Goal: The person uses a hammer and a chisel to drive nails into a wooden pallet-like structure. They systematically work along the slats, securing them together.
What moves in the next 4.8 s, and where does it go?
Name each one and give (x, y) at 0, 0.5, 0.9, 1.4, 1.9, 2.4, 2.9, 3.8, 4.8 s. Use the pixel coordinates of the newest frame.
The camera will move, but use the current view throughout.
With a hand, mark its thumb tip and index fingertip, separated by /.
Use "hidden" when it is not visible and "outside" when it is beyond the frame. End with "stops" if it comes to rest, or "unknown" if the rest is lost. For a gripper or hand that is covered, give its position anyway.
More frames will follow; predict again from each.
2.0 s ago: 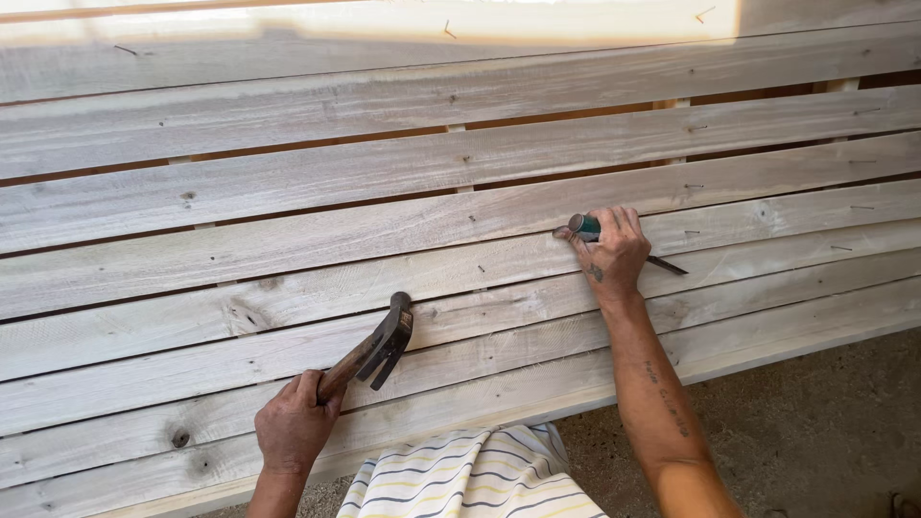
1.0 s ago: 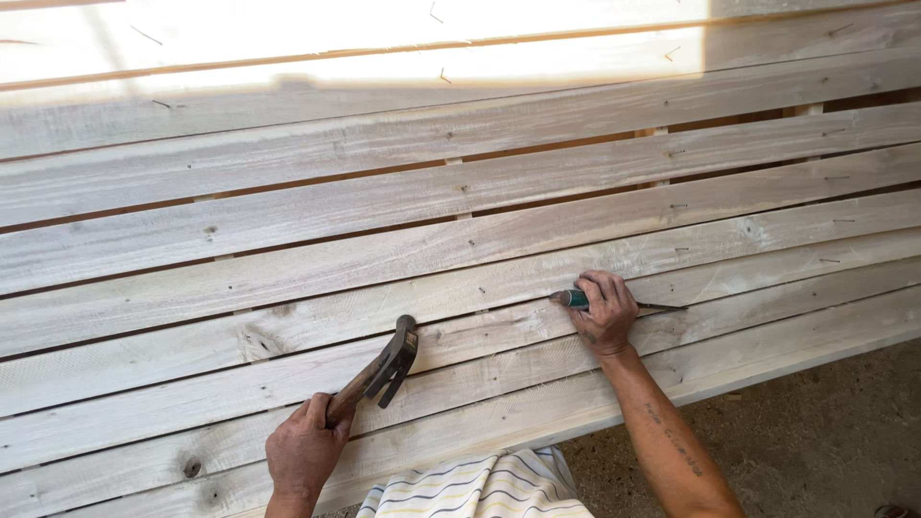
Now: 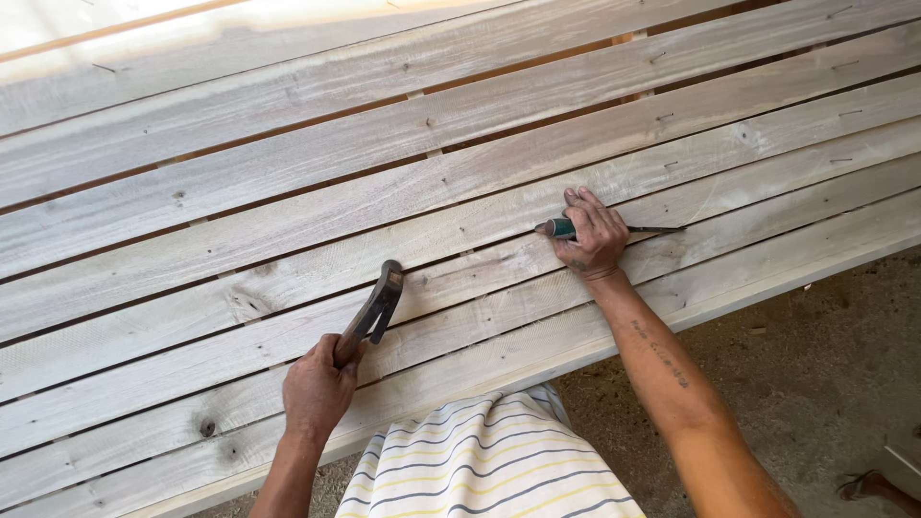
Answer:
claw hammer with wooden handle: (368, 315) (403, 267) (400, 262) (446, 282) (442, 253) (418, 334) (375, 283) (381, 286) (402, 228)
green-handled chisel: (597, 229) (603, 232) (607, 208) (606, 235) (613, 234) (606, 230) (644, 224) (580, 181) (571, 203)
left hand: (361, 351)/(344, 351) (412, 322)/(397, 324) (405, 312)/(387, 319) (436, 316)/(419, 303) (441, 311)/(427, 310) (419, 341)/(404, 329) (365, 320)/(352, 320) (370, 322)/(354, 322) (414, 260)/(394, 240)
right hand: (538, 221)/(567, 215) (544, 219)/(568, 208) (549, 214)/(572, 201) (552, 221)/(574, 208) (554, 218)/(576, 216) (549, 231)/(571, 229) (636, 195)/(645, 206) (570, 174)/(581, 178) (539, 176)/(555, 174)

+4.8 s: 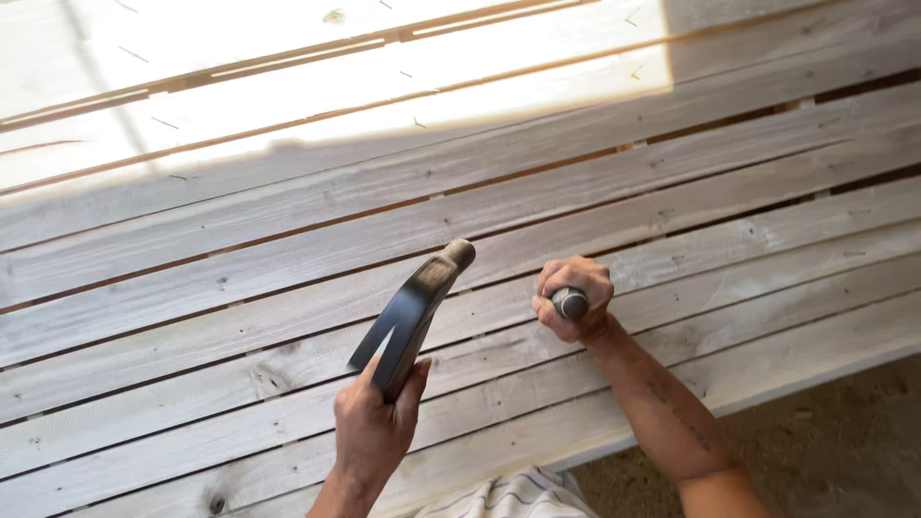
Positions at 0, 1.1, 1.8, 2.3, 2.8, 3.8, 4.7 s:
claw hammer with wooden handle: (412, 319) (429, 312) (417, 333) (417, 335) (408, 321) (440, 261) (451, 329)
green-handled chisel: (570, 301) (624, 256) (575, 229) (599, 220) (586, 233) (663, 291) outside
left hand: (421, 351)/(404, 331) (425, 349)/(408, 344) (400, 371)/(384, 375) (401, 376)/(385, 379) (407, 358)/(393, 370) (436, 316)/(412, 307) (450, 379)/(426, 384)
right hand: (540, 275)/(554, 274) (631, 244)/(646, 246) (574, 219)/(585, 221) (619, 203)/(626, 205) (575, 223)/(584, 226) (667, 291)/(679, 293) (694, 510)/(688, 507)

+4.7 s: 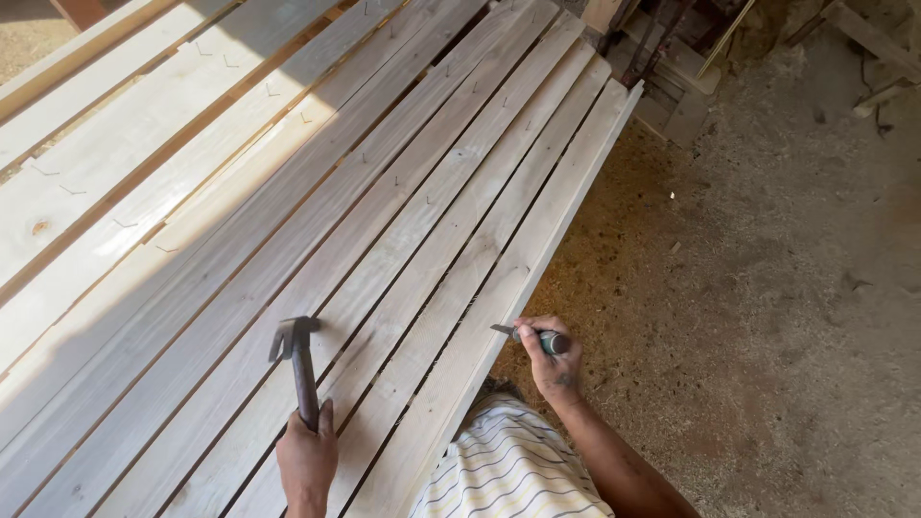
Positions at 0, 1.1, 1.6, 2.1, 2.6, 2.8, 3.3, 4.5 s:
claw hammer with wooden handle: (302, 367) (480, 178) (473, 163) (472, 177) (473, 180) (473, 179) (482, 171) (528, 120)
green-handled chisel: (532, 337) (593, 67) (593, 57) (596, 53) (598, 48) (596, 56) (586, 70) (592, 57)
left hand: (328, 402)/(320, 425) (491, 202)/(467, 188) (483, 189)/(460, 176) (489, 195)/(460, 187) (492, 197)/(462, 195) (494, 195)/(463, 194) (501, 191)/(471, 183) (543, 139)/(532, 154)
right hand: (524, 328)/(523, 330) (590, 51)/(592, 57) (588, 47)/(591, 52) (594, 40)/(596, 43) (596, 33)/(599, 36) (592, 47)/(593, 49) (573, 65)/(578, 72) (575, 59)/(582, 60)

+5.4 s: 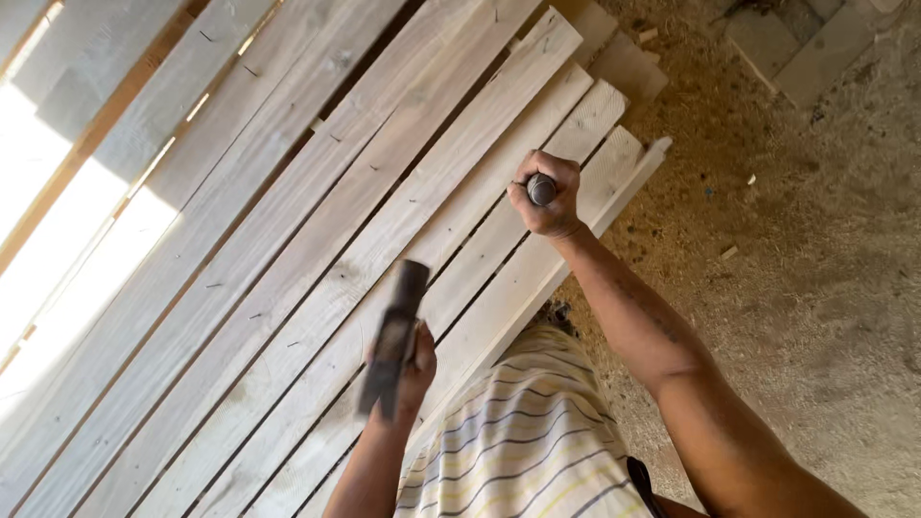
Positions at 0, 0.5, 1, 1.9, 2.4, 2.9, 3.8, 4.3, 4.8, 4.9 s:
claw hammer with wooden handle: (396, 338) (413, 284) (412, 275) (414, 270) (503, 151) (562, 78) (559, 103) (516, 135) (469, 220) (471, 215)
green-handled chisel: (540, 190) (524, 221) (500, 239) (505, 233) (511, 233) (532, 229) (559, 218) (558, 227) (614, 173) (615, 151)
left hand: (426, 324)/(420, 331) (420, 319)/(402, 340) (422, 314)/(401, 337) (425, 308)/(406, 337) (488, 198)/(480, 153) (545, 153)/(534, 92) (548, 136)/(546, 98) (533, 194)/(521, 197) (486, 256)/(471, 256) (486, 249)/(471, 250)
right hand: (514, 188)/(524, 191) (509, 219)/(508, 207) (487, 241)/(482, 246) (489, 224)/(487, 239) (492, 231)/(490, 245) (512, 232)/(511, 247) (541, 227)/(540, 240) (543, 239)/(545, 254) (643, 191)/(619, 169) (655, 176)/(630, 150)

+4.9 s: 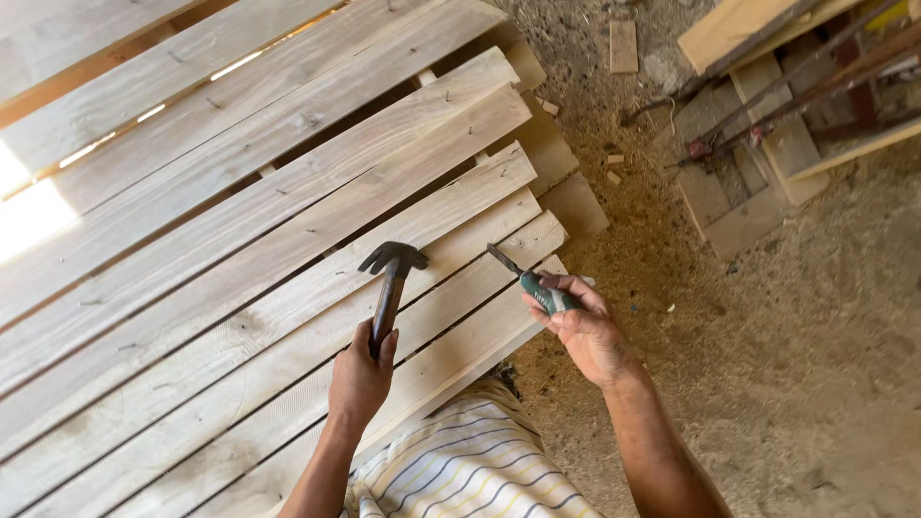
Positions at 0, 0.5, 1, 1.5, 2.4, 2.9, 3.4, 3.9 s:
claw hammer with wooden handle: (390, 292) (381, 295) (381, 284) (394, 255) (478, 200) (462, 227) (496, 212) (495, 216)
green-handled chisel: (532, 283) (526, 278) (463, 309) (427, 314) (409, 318) (412, 315) (408, 313) (416, 309)
left hand: (394, 332)/(381, 325) (388, 333)/(376, 328) (382, 325)/(374, 327) (383, 298)/(375, 288) (461, 234)/(443, 233) (485, 237)/(480, 234) (471, 247)/(448, 243) (469, 253)/(446, 245)
right hand: (559, 322)/(548, 285) (535, 266)/(539, 268) (411, 339)/(433, 344) (391, 330)/(410, 326) (393, 351)/(381, 332) (388, 353)/(383, 333) (392, 345)/(387, 330) (397, 341)/(386, 324)

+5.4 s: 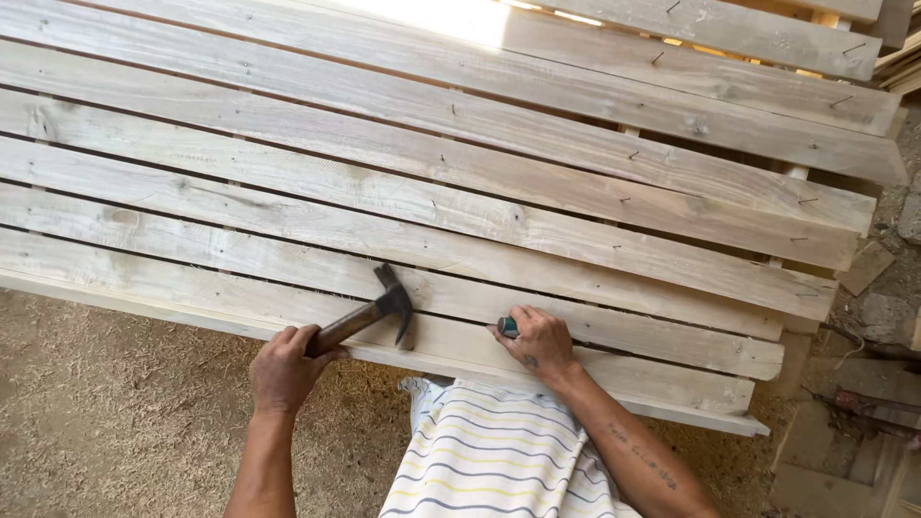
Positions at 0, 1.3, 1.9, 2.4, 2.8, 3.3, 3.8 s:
claw hammer with wooden handle: (360, 318) (350, 305) (351, 305) (366, 308) (375, 297) (400, 234) (391, 200)
green-handled chisel: (540, 335) (594, 241) (577, 264) (593, 229) stops
left hand: (346, 360)/(319, 339) (334, 348)/(306, 325) (337, 346)/(308, 322) (345, 346)/(328, 333) (381, 328)/(372, 333) (403, 252)/(391, 254) (398, 240)/(385, 235)
right hand: (491, 331)/(515, 327) (618, 216)/(617, 228) (598, 255)/(604, 259) (613, 202)/(617, 213) (612, 189)/(615, 199) (605, 196)/(608, 208) (606, 193)/(606, 211)

